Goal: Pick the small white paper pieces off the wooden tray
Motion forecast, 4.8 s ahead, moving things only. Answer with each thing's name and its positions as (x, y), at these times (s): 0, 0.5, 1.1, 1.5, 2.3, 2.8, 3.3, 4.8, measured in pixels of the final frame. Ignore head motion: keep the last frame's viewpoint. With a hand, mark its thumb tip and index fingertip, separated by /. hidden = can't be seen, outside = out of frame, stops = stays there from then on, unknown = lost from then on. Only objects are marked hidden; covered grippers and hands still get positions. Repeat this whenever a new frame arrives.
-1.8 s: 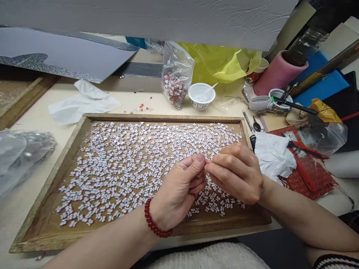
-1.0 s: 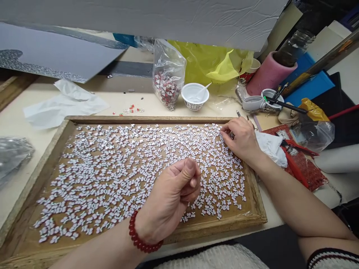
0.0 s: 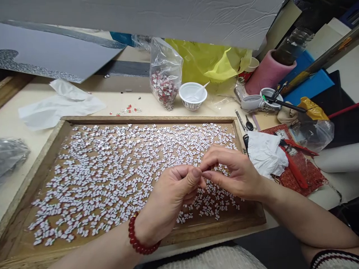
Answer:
left hand: (204, 165)/(199, 191) (197, 162)/(207, 169) (201, 164)/(198, 182) (198, 163)/(194, 191) (207, 171)/(204, 193) (198, 165)/(197, 194) (199, 162)/(195, 188) (207, 169)/(200, 184)
right hand: (203, 176)/(199, 176) (219, 138)/(218, 141) (219, 132)/(219, 135) (220, 132)/(219, 135) (212, 177)/(214, 177) (225, 131)/(225, 133) stops

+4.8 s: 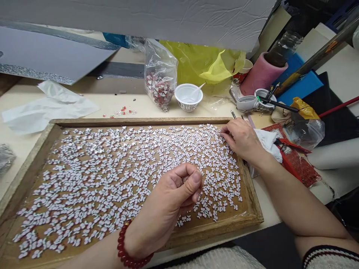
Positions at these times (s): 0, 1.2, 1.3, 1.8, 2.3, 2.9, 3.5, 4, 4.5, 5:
left hand: (204, 170)/(197, 186) (199, 171)/(206, 172) (202, 169)/(204, 175) (200, 170)/(198, 197) (209, 180)/(196, 209) (206, 174)/(212, 181) (207, 175)/(199, 197) (221, 191)/(204, 209) (201, 176)/(206, 177) (203, 172)/(206, 191)
right hand: (223, 132)/(223, 136) (223, 134)/(221, 137) (221, 134)/(220, 137) (219, 134)/(219, 136) (209, 167)/(205, 168) (228, 131)/(228, 134) (227, 133)/(227, 135) (207, 192)/(202, 196) (234, 130)/(233, 133) (232, 131)/(231, 135)

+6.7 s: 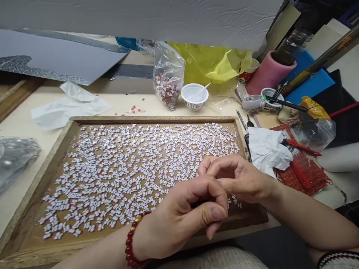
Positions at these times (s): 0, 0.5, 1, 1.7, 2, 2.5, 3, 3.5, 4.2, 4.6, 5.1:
left hand: (230, 210)/(222, 223) (227, 197)/(220, 212) (227, 199)/(222, 212) (214, 174)/(209, 182) (213, 173)/(208, 184) (213, 174)/(207, 186) (212, 172)/(206, 185) (204, 168)/(199, 202) (215, 174)/(208, 189) (216, 178)/(207, 191) (213, 172)/(215, 189)
right hand: (217, 189)/(212, 189) (212, 187)/(214, 184) (210, 185)/(212, 182) (213, 174)/(210, 176) (212, 176)/(213, 174) (216, 179)/(214, 176) (235, 141)/(234, 145) (236, 132)/(235, 135) (231, 139)/(231, 140) (213, 185)/(213, 185) (240, 131)/(239, 133)

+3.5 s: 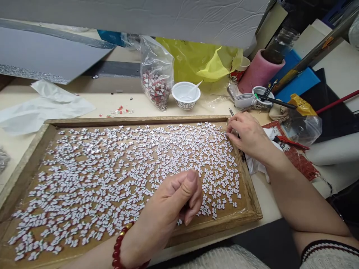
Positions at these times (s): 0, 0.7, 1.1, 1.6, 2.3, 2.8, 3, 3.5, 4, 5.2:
left hand: (197, 170)/(192, 207) (208, 176)/(202, 192) (209, 180)/(200, 194) (206, 174)/(209, 191) (207, 176)/(209, 193) (207, 175)/(209, 193) (209, 179)/(211, 197) (219, 202)/(233, 229) (210, 188)/(226, 182) (186, 162)/(197, 169)
right hand: (229, 131)/(229, 134) (225, 138)/(225, 139) (207, 188)/(206, 188) (233, 130)/(232, 132) (231, 130)/(229, 133) (233, 129)/(232, 132) (226, 136)/(223, 138) (210, 198)/(202, 195) (205, 191)/(206, 185) (253, 110)/(259, 109)

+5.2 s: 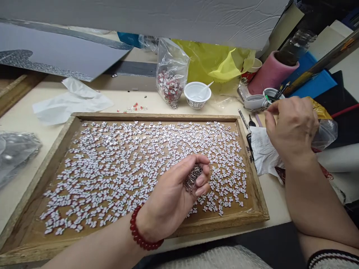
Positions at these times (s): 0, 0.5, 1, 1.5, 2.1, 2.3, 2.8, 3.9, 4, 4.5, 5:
bunch of small silver metal pins: (193, 178) (194, 177) (200, 183) (201, 185) (195, 176) (195, 175) (199, 181) hidden hidden hidden hidden
left hand: (197, 157)/(208, 164) (193, 152)/(205, 157) (211, 163)/(215, 170) (211, 165)/(212, 175) (216, 170)/(209, 176) (216, 171)/(210, 177) (205, 164)/(214, 166) (210, 155)/(218, 185) (215, 164)/(219, 193) (230, 188)/(217, 220) (223, 181)/(227, 183)
right hand: (263, 111)/(270, 110) (209, 177)/(204, 174) (213, 171)/(216, 173) (215, 181)/(218, 176) (215, 175)/(216, 175) (214, 179)/(215, 176) (235, 130)/(234, 132) (232, 133)/(231, 134) (229, 138)/(229, 139) (220, 195)/(221, 191) (230, 133)/(229, 136)

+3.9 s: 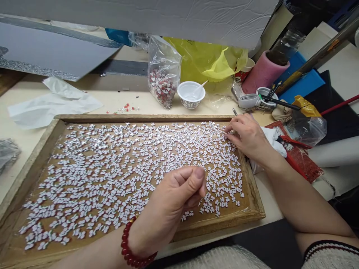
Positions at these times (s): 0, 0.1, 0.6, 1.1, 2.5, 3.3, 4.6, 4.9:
left hand: (204, 157)/(213, 187) (210, 166)/(215, 195) (225, 189)/(213, 222) (218, 182)/(222, 184) (208, 174)/(203, 176) (195, 165)/(199, 167) (209, 173)/(201, 186) (212, 176)/(204, 188)
right hand: (227, 133)/(227, 133) (224, 137)/(224, 139) (215, 197)/(216, 193) (225, 132)/(224, 135) (208, 183)/(208, 182) (237, 132)/(236, 135) (207, 190)/(207, 187) (211, 185)/(211, 189)

